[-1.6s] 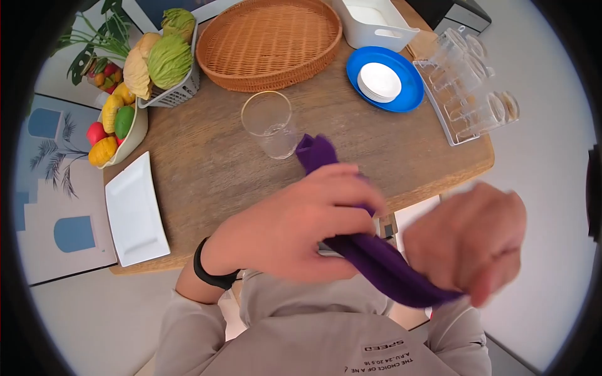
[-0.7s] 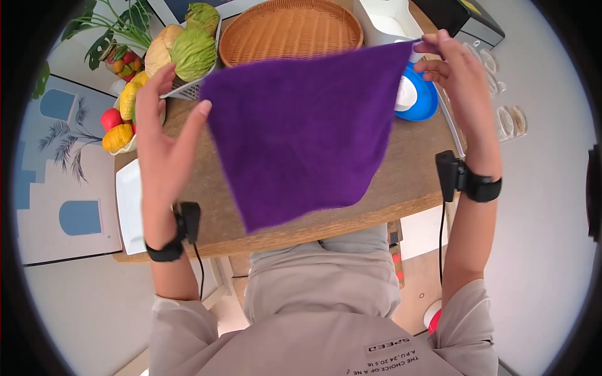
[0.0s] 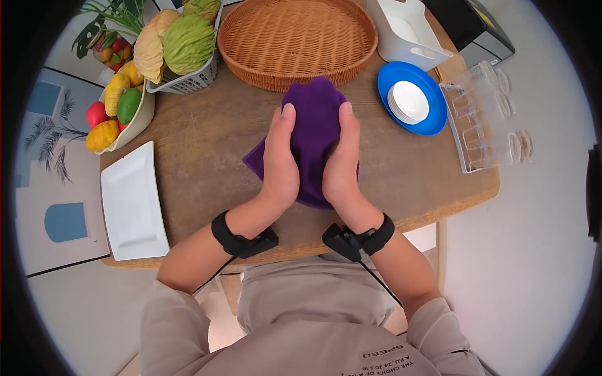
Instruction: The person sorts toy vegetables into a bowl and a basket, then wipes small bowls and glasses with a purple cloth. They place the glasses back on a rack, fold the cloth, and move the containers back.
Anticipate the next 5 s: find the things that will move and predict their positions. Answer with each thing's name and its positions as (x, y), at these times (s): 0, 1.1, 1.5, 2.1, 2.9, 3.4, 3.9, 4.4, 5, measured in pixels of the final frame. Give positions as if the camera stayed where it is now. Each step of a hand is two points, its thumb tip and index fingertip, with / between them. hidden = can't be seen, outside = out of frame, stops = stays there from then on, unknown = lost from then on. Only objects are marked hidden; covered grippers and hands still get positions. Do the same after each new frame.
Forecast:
purple cloth: (312, 141) (311, 118) (306, 69) (309, 166) (304, 150) (308, 171) (336, 172) (344, 175) (344, 175)
clear gold-rimmed glass: hidden hidden hidden (309, 126) (293, 105) (295, 136) (267, 119) (487, 125) (530, 114)
left hand: (280, 107)/(306, 105) (293, 101)/(299, 82) (284, 140)/(281, 91) (259, 156)/(278, 138) (302, 122)/(289, 100) (297, 152)/(294, 125) (234, 112)/(267, 107) (298, 125)/(341, 152) (291, 125)/(317, 148)
right hand: (347, 104)/(310, 97) (344, 91)/(320, 95) (357, 137)/(347, 71) (360, 152)/(348, 136) (318, 161)/(326, 122) (333, 169)/(326, 135) (365, 185)/(392, 130) (485, 168)/(520, 133) (541, 113)/(551, 109)

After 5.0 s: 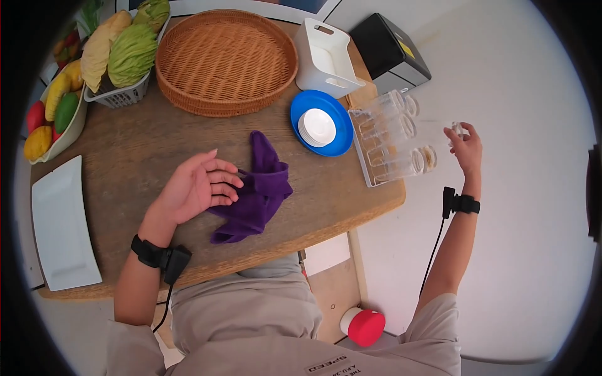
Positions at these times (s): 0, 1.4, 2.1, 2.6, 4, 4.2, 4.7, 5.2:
purple cloth: (256, 196) (256, 196) (251, 195) (334, 231) (334, 246) (318, 244) (302, 262) (301, 338)
clear gold-rimmed glass: (435, 132) (491, 97) (166, 148) (185, 157) stops
left hand: (213, 148)/(234, 170) (223, 163)/(233, 172) (191, 174)/(165, 138) (202, 205)/(150, 147) (288, 284)/(301, 236) (285, 269)/(298, 237) (247, 276)/(241, 267) outside
right hand: (445, 130)/(457, 126) (475, 97)/(492, 81) (291, 212)/(289, 193) (360, 234)/(370, 222) (337, 253)/(340, 226) (324, 259)/(327, 235) (333, 271)/(347, 255) (389, 310)/(383, 303)

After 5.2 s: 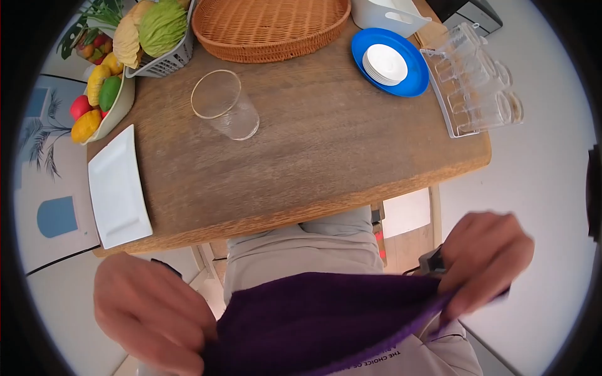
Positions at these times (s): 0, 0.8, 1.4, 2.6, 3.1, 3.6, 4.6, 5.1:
purple cloth: (325, 320) (286, 164) (268, 145) (279, 174) (281, 173) (280, 173) (281, 183) (276, 166)
left hand: (193, 363)/(190, 349) (182, 137)/(173, 131) (170, 116)/(164, 109) (196, 191)/(190, 175) (192, 168)/(190, 157) (191, 163)/(191, 159) (195, 172)/(192, 163) (189, 167)/(186, 158)
right hand: (456, 306)/(451, 293) (373, 100)/(378, 87) (361, 57)/(361, 51) (397, 165)/(382, 159) (349, 139)/(350, 128) (354, 127)/(351, 126) (353, 129)/(350, 119) (355, 120)/(358, 117)

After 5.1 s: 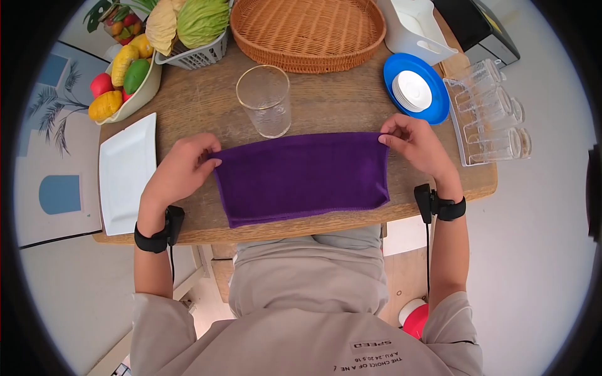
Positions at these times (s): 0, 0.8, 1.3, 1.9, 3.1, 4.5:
purple cloth: (303, 177) (304, 194) (307, 193) (306, 193) (310, 205) (310, 201)
left hand: (216, 166)/(213, 157) (218, 220)/(222, 209) (233, 224)/(227, 212) (232, 219)/(229, 212) (242, 206)/(238, 191) (282, 219)/(277, 183)
right hand: (383, 142)/(385, 140) (399, 197)/(393, 193) (388, 208)/(392, 200) (386, 201)/(383, 185) (378, 208)/(378, 188) (375, 217)/(374, 209)

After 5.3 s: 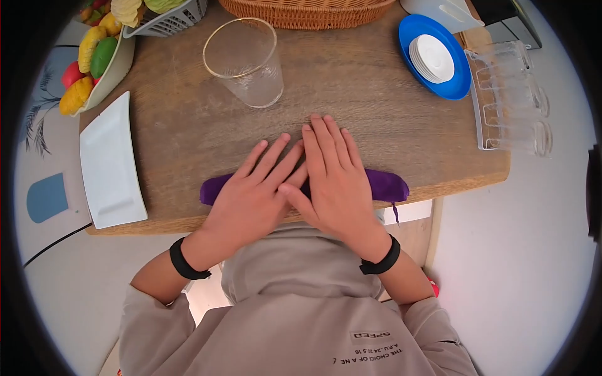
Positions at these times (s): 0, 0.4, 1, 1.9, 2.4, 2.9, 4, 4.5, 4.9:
purple cloth: (305, 188) (298, 182) (310, 178) (329, 190) (324, 158) (315, 144) (324, 143) (315, 137) (320, 158)
left hand: (291, 197)/(304, 153) (244, 205)/(243, 146) (293, 191)/(293, 161) (295, 202)/(289, 186) (311, 152)/(326, 143) (303, 123)/(321, 112) (301, 101)/(348, 98) (310, 84)/(359, 89) (302, 80)/(357, 89)
right hand: (285, 184)/(311, 129) (344, 189)/(357, 142) (328, 187)/(334, 160) (366, 206)/(361, 178) (360, 205)/(368, 162) (325, 200)/(355, 129) (327, 198)/(372, 126) (335, 196)/(369, 137) (368, 223)/(371, 198)

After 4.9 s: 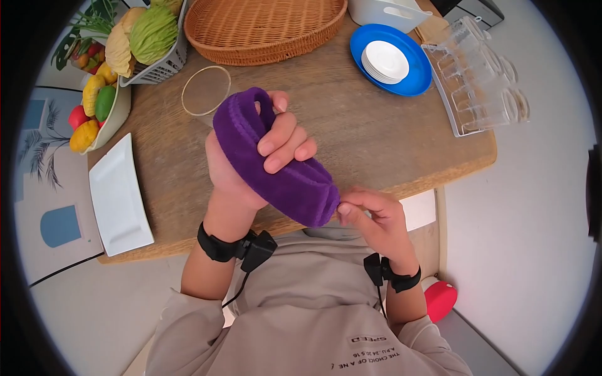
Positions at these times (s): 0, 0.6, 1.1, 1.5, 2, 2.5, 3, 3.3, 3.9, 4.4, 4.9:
purple cloth: (273, 164) (290, 173) (299, 185) (275, 190) (212, 116) (187, 64) (187, 93) (184, 95) (182, 98) (187, 99) (199, 100)
left hand: (244, 107)/(277, 104) (278, 162)/(287, 121) (302, 193)/(298, 164) (290, 211)/(281, 178) (181, 161)/(165, 119) (181, 115)/(180, 52) (184, 135)/(185, 80) (180, 126)/(181, 90) (173, 101)/(174, 82) (178, 98)/(177, 88) (187, 102)/(184, 96)
right hand: (337, 221)/(337, 198) (303, 219)/(299, 151) (318, 232)/(308, 182) (277, 232)/(270, 156) (265, 137)/(270, 44) (189, 67)/(170, 17) (192, 104)/(166, 75) (194, 96)/(174, 79) (192, 77)/(179, 62) (197, 86)/(189, 76) (209, 89)/(205, 84)

